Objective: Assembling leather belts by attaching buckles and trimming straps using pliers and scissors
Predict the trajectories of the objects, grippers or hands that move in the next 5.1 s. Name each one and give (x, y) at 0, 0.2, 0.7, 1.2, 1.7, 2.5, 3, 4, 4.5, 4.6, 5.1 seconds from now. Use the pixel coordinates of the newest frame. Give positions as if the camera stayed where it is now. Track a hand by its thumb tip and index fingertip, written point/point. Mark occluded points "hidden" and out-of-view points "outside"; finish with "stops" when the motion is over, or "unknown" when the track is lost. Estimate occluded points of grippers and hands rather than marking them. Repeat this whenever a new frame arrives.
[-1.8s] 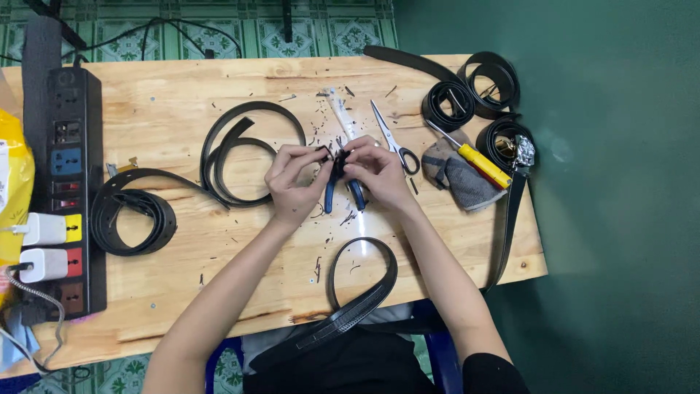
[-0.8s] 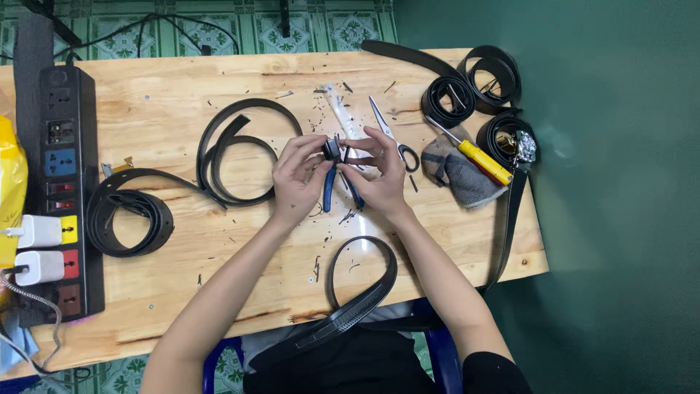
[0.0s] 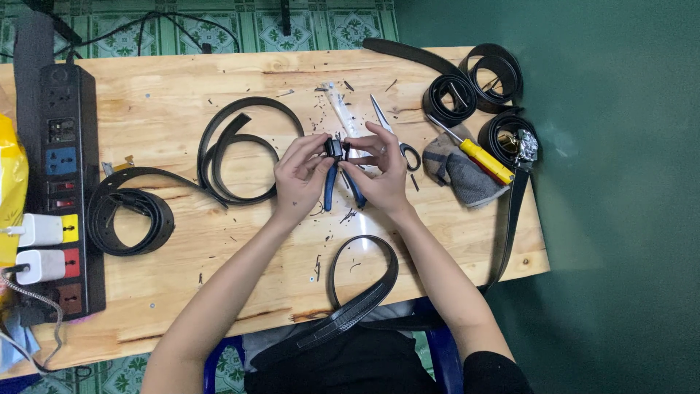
black buckle clamp: (332, 148) (332, 147) (332, 148) (332, 148) (336, 152) (336, 155) (352, 144) hidden hidden hidden (264, 217)
left hand: (330, 156)/(325, 134) (329, 156)/(325, 134) (328, 156)/(324, 134) (330, 157)/(328, 134) (335, 159)/(331, 142) (338, 161)/(338, 147) (361, 156)/(359, 132) (342, 153)/(347, 121) (268, 225)/(274, 199) (265, 227)/(271, 202) (278, 225)/(271, 207)
right hand: (341, 162)/(369, 123) (340, 162)/(369, 121) (339, 162)/(368, 122) (339, 163)/(370, 120) (340, 164)/(354, 131) (343, 167)/(344, 141) (361, 158)/(359, 137) (339, 151)/(335, 140) (282, 228)/(270, 218) (282, 230)/(269, 220) (275, 229)/(271, 224)

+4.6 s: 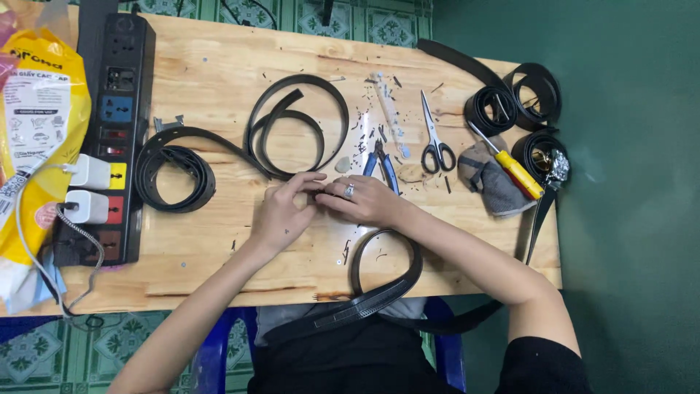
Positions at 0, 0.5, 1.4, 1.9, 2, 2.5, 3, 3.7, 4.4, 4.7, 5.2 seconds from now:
black buckle clamp: hidden (313, 194) (313, 195) (313, 196) (313, 195) (326, 193) (326, 201) (334, 216) (324, 203) (324, 198) (318, 218)
dark metal buckle frame: hidden hidden hidden hidden hidden (344, 194) (338, 203) (353, 216) (346, 199) (346, 199) (339, 215)
left hand: (312, 204)/(323, 180) (322, 204)/(319, 186) (320, 206)/(320, 178) (320, 202)/(321, 185) (322, 206)/(319, 184) (326, 200)/(330, 182) (335, 209)/(341, 186) (339, 225)/(344, 205) (335, 212)/(332, 194) (333, 207)/(327, 188) (319, 219)/(314, 217)
right hand: (332, 209)/(319, 197) (324, 207)/(321, 201) (323, 207)/(320, 201) (324, 210)/(321, 203) (321, 209)/(320, 203) (331, 205)/(340, 174) (334, 210)/(328, 178) (343, 207)/(326, 198) (341, 219)/(329, 191) (332, 214)/(330, 188) (325, 222)/(325, 219)

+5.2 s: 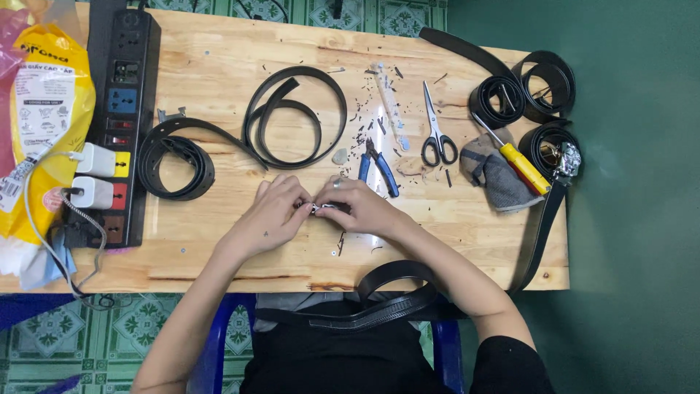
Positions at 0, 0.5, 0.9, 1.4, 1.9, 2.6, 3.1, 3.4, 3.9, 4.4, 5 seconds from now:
black buckle clamp: (310, 208) (304, 212) (309, 196) (308, 187) stops
dark metal buckle frame: (330, 206) (328, 210) (331, 198) (332, 192) (330, 193) (324, 190) (322, 190) (329, 191) stops
left hand: (310, 209)/(307, 207) (311, 222)/(308, 208) (316, 203)/(315, 192) (319, 193)/(319, 183) stops
right hand: (315, 212)/(315, 209) (313, 214)/(316, 212) (319, 201)/(320, 200) (320, 194)/(319, 189) (318, 195)/(319, 187) (318, 189)/(321, 189) (316, 189)/(319, 191) (318, 191)/(319, 186) (320, 191)/(321, 190) (324, 194)/(324, 190) (324, 196)/(328, 196)

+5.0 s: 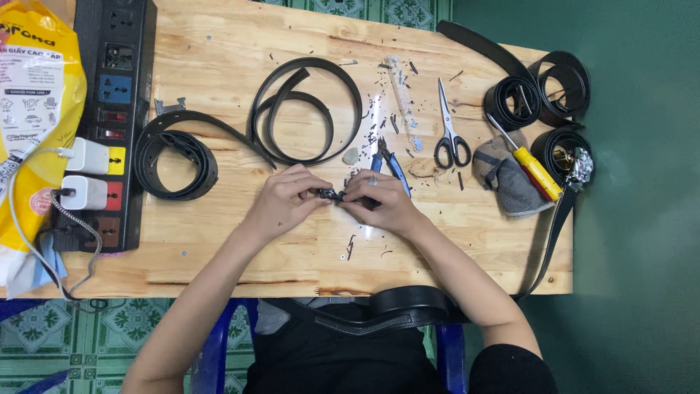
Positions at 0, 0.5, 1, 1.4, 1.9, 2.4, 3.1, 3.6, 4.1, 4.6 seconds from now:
right hand: (339, 201)/(344, 201) (340, 201)/(346, 199) (339, 202)/(344, 198) (350, 200)/(352, 190) (459, 112)/(461, 103) (461, 109)/(464, 107) (342, 193)/(339, 190) (339, 193)/(334, 188) (339, 193)/(336, 189) (338, 191)/(327, 171)

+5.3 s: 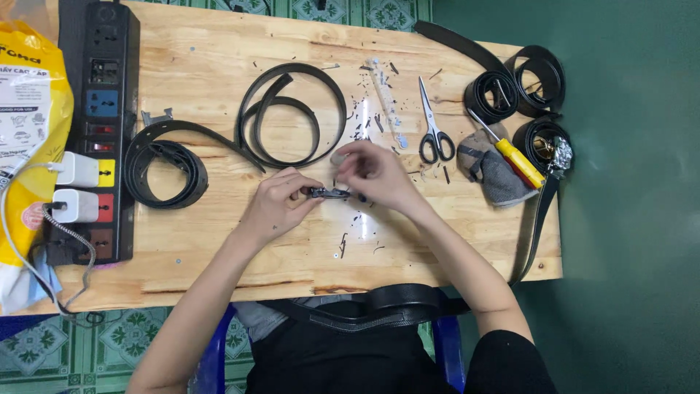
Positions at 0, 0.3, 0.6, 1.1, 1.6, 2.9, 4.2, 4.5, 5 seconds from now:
blue-handled cutting pliers: (372, 158) (372, 158) (373, 163) (379, 155) (334, 186) (332, 188) (333, 193) (370, 156) (369, 172)
right hand: (345, 181)/(337, 153) (372, 183)/(377, 169) (354, 187)/(378, 183) (365, 181)/(391, 146) (317, 191)/(319, 184) (327, 178)/(325, 169) (327, 190)/(322, 184) (350, 171)/(359, 154) (366, 172)/(373, 154)

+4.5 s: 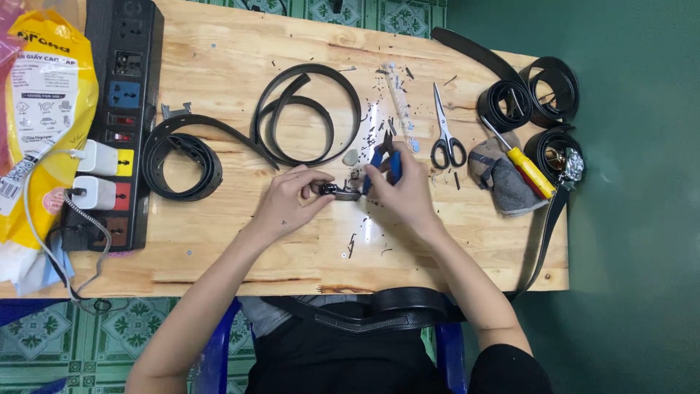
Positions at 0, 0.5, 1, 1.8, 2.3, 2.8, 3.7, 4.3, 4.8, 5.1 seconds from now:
black buckle clamp: (326, 188) (325, 187) (332, 187) (357, 197) (374, 182) (367, 181) (370, 184) (371, 178) (355, 191) (356, 190)
dark metal buckle frame: (348, 195) (347, 187) (345, 191) (372, 198) (388, 184) (382, 182) (386, 187) (390, 183) (380, 187) (374, 190)
blue-handled cutting pliers: (385, 156) (382, 173) (391, 172) stops
left hand: (330, 196)/(332, 180) (326, 190)/(328, 173) (327, 183)/(331, 174) (366, 203)/(368, 184) (380, 187)/(385, 171) (372, 184)/(375, 168) (373, 191)/(376, 175) (374, 185)/(379, 164) (361, 199)/(364, 183) (358, 199)/(363, 188)
right hand: (363, 171)/(374, 155) (379, 173)/(386, 155) (341, 201)/(342, 176) (363, 205)/(370, 187) (379, 190)/(387, 173) (376, 184)/(380, 166) (371, 192)/(378, 179) (374, 186)/(380, 168) (366, 192)/(364, 189) (385, 173)/(389, 172)

